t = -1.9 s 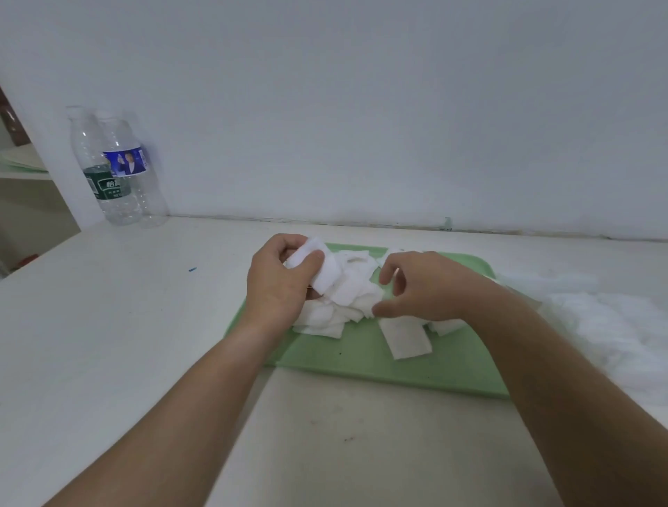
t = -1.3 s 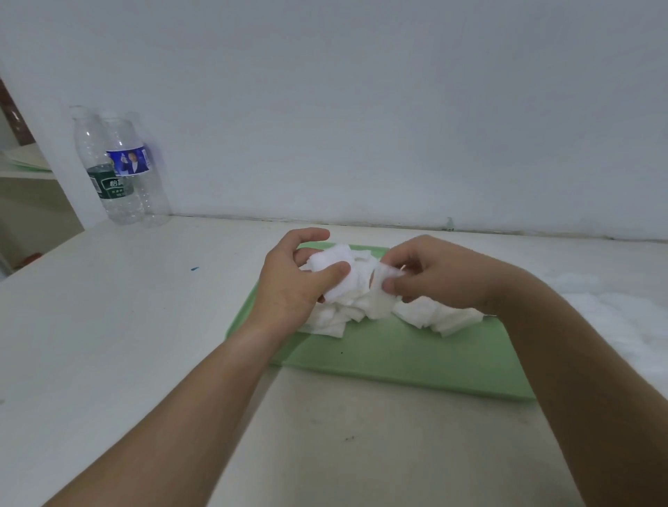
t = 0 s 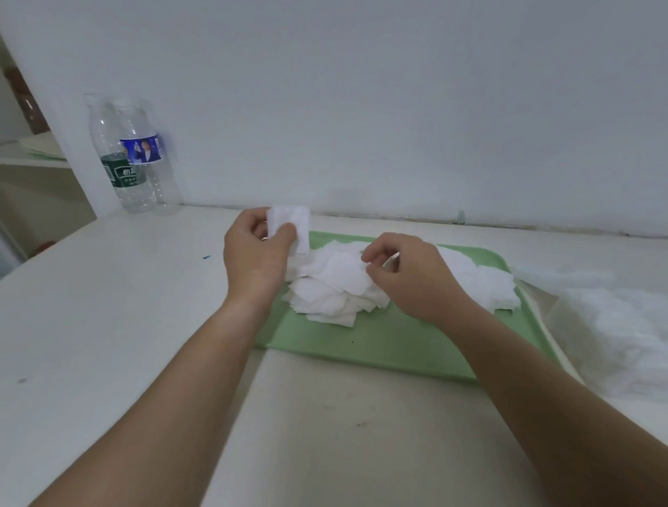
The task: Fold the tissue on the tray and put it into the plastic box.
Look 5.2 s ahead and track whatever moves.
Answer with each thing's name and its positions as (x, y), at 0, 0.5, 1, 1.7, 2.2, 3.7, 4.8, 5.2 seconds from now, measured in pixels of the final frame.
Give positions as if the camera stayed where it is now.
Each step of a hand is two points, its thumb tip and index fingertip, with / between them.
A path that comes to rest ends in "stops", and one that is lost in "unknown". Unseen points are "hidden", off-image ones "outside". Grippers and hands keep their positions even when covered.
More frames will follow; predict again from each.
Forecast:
stack of white tissues: (290, 227) (301, 236) (336, 248) (369, 276) (322, 238) (298, 235) (354, 278) (355, 278)
white tissue square: (347, 272) (345, 275) (361, 236) (374, 273) hidden hidden hidden hidden
left hand: (289, 229)/(282, 217) (302, 239)/(296, 225) (347, 249)/(343, 238) (361, 253)/(370, 255) (317, 239)/(316, 229) (293, 236)/(293, 229) (360, 270)/(369, 251) (351, 268)/(373, 252)
right hand: (374, 266)/(363, 262) (362, 273)/(363, 273) (374, 234)/(370, 234) (373, 250)/(380, 231) (392, 227)/(387, 240) (386, 241)/(382, 251) (374, 239)/(372, 234) (375, 238)/(377, 233)

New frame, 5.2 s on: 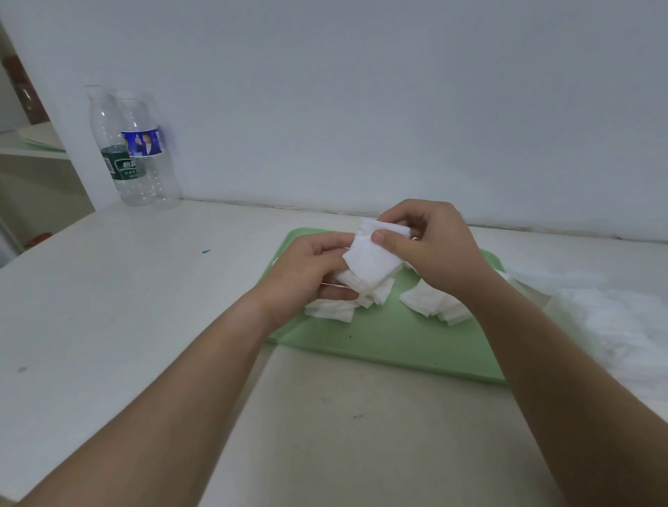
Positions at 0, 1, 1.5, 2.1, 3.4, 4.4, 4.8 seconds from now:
stack of white tissues: (355, 274) (340, 246) (354, 241) (320, 229) (327, 240) (361, 250) (444, 284)
white tissue square: (374, 254) (365, 248) (359, 238) hidden hidden hidden hidden
left hand: (350, 264)/(372, 249) (340, 242)/(340, 227) (349, 242)/(346, 229) (317, 226)/(310, 220) (326, 233)/(322, 225) (369, 257)/(368, 237) (441, 301)/(434, 262)
right hand: (375, 235)/(377, 230) (366, 251)/(368, 233) (359, 239)/(362, 233) (375, 239)/(384, 244) (367, 236)/(371, 210) (371, 234)/(384, 218) (453, 285)/(449, 265)

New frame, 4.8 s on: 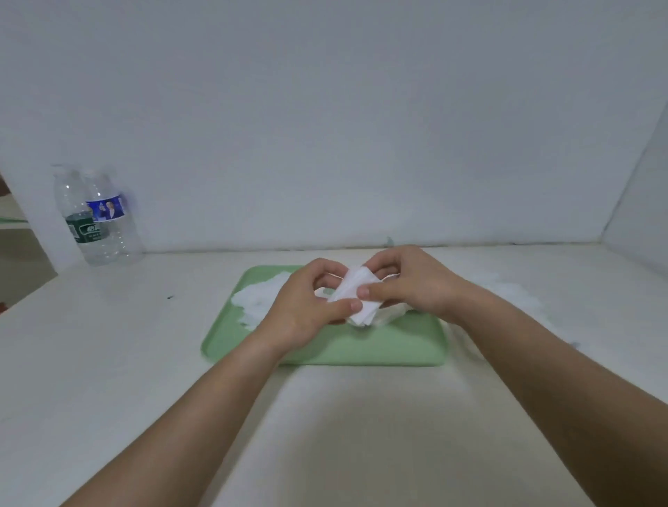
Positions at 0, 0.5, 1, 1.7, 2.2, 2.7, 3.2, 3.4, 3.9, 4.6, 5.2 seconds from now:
stack of white tissues: (357, 294) (543, 260) (559, 298) (547, 316) (537, 318) (526, 313) hidden hidden hidden hidden hidden
stack of white tissues: hidden hidden hidden hidden hidden hidden hidden (372, 304) (367, 301) (336, 283) (333, 287)
left hand: (356, 307)/(348, 278) (471, 298)/(467, 291) (519, 307)/(523, 297) (522, 303)/(509, 281) (532, 301)/(509, 283) (509, 297)/(507, 283) (373, 284)/(381, 288) (352, 305)/(363, 295) (370, 316)/(362, 286) (342, 286)/(332, 270) (331, 276)/(332, 279)
right hand: (362, 293)/(359, 279) (548, 260)/(549, 252) (572, 301)/(555, 294) (560, 320)/(543, 309) (549, 330)/(539, 314) (551, 312)/(536, 308) (447, 278)/(429, 288) (413, 292)/(395, 296) (395, 303)/(383, 297) (388, 294)/(392, 303) (377, 296)/(381, 298)

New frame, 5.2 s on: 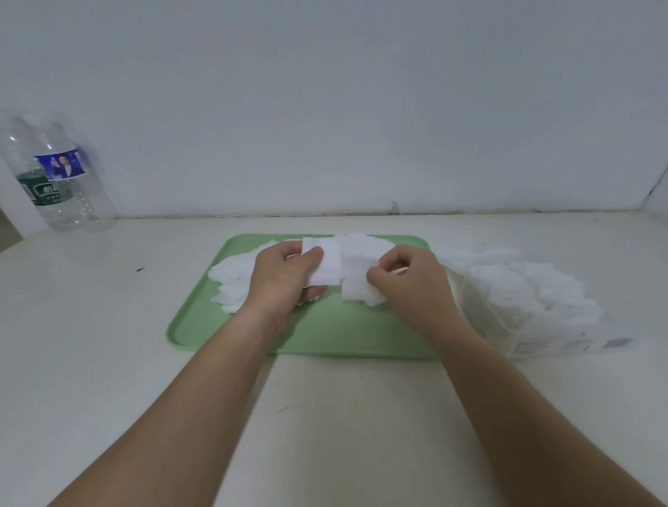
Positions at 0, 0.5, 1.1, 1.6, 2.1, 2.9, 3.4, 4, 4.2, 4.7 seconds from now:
stack of white tissues: (323, 261) (347, 266) (350, 264) (317, 247) (318, 251) (346, 262) (353, 263) (337, 261) stops
white tissue square: (359, 280) (358, 263) hidden hidden hidden hidden hidden hidden hidden hidden
white tissue square: hidden hidden hidden (373, 281) (374, 282) (349, 260) hidden hidden hidden hidden
white tissue square: hidden hidden hidden hidden hidden hidden hidden (380, 285) (378, 284) (394, 247)
left hand: (320, 249)/(321, 252) (350, 256)/(357, 259) (349, 265)/(350, 254) (312, 244)/(309, 233) (316, 245)/(313, 236) (341, 260)/(355, 255) (335, 242)/(354, 257) (336, 260)/(336, 251) stops
right hand: (374, 274)/(379, 276) (366, 263)/(371, 248) (398, 249)/(403, 252) (388, 294)/(377, 274) (387, 270)/(382, 267) (358, 268)/(354, 263) (364, 267)/(370, 271) (397, 302)/(375, 282) (393, 297)/(373, 284) (407, 242)/(403, 239)

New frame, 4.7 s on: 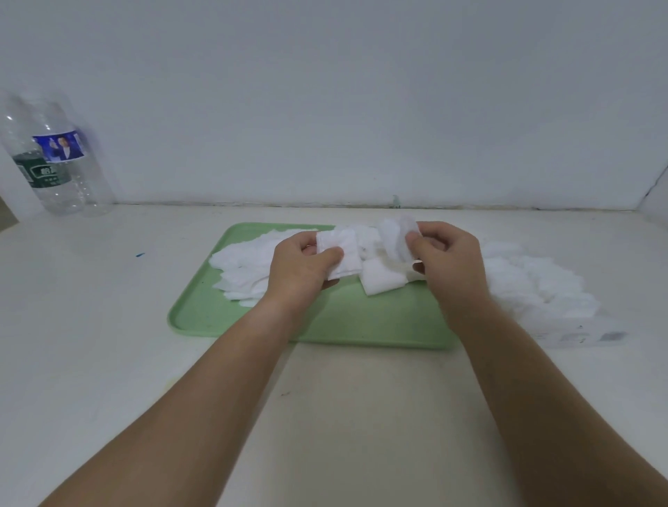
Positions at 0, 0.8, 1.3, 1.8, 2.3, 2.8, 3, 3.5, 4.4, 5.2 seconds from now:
stack of white tissues: (339, 253) (360, 257) (359, 257) (362, 258) (396, 256) (608, 229) outside (658, 263) (591, 299) (555, 298)
white tissue square: (398, 238) (369, 255) hidden hidden hidden hidden hidden hidden hidden hidden
left hand: (339, 251)/(340, 245) (344, 236)/(367, 245) (351, 253)/(356, 250) (369, 259)/(364, 239) (400, 260)/(385, 186) (527, 241)/(530, 206) (580, 270)/(559, 237) (585, 311)/(573, 256) (549, 306)/(561, 267) (509, 246)/(512, 240)
right hand: (411, 233)/(407, 230) (376, 257)/(369, 256) (365, 256)/(368, 260) (372, 259)/(388, 258) (397, 248)/(400, 220) (609, 222)/(604, 213) outside/(660, 234) (662, 265)/(667, 252) (589, 308)/(576, 293) (586, 278)/(564, 288)

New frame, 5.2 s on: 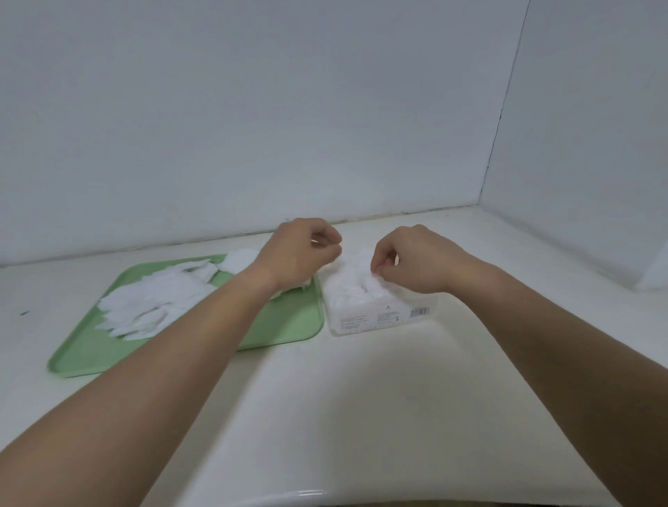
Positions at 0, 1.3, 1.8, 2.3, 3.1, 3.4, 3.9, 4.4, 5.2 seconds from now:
stack of white tissues: hidden (246, 292) (219, 278) (226, 277) (232, 271) (232, 275) (224, 282) (180, 249) (169, 262)
left hand: (336, 248)/(339, 244) (199, 270)/(203, 260) (226, 274)/(218, 264) (234, 287)/(224, 258) (221, 279)/(227, 267) (223, 279)/(236, 268) (225, 269)/(234, 272) (185, 249)/(177, 238) (166, 264)/(161, 255)
right hand: (384, 263)/(372, 274) (253, 291)/(255, 267) (232, 277)/(241, 255) (248, 262)/(244, 260) (257, 247)/(253, 249) (249, 257)/(246, 258) (241, 268)/(236, 269) (259, 244)/(244, 242) (245, 239)/(246, 243)

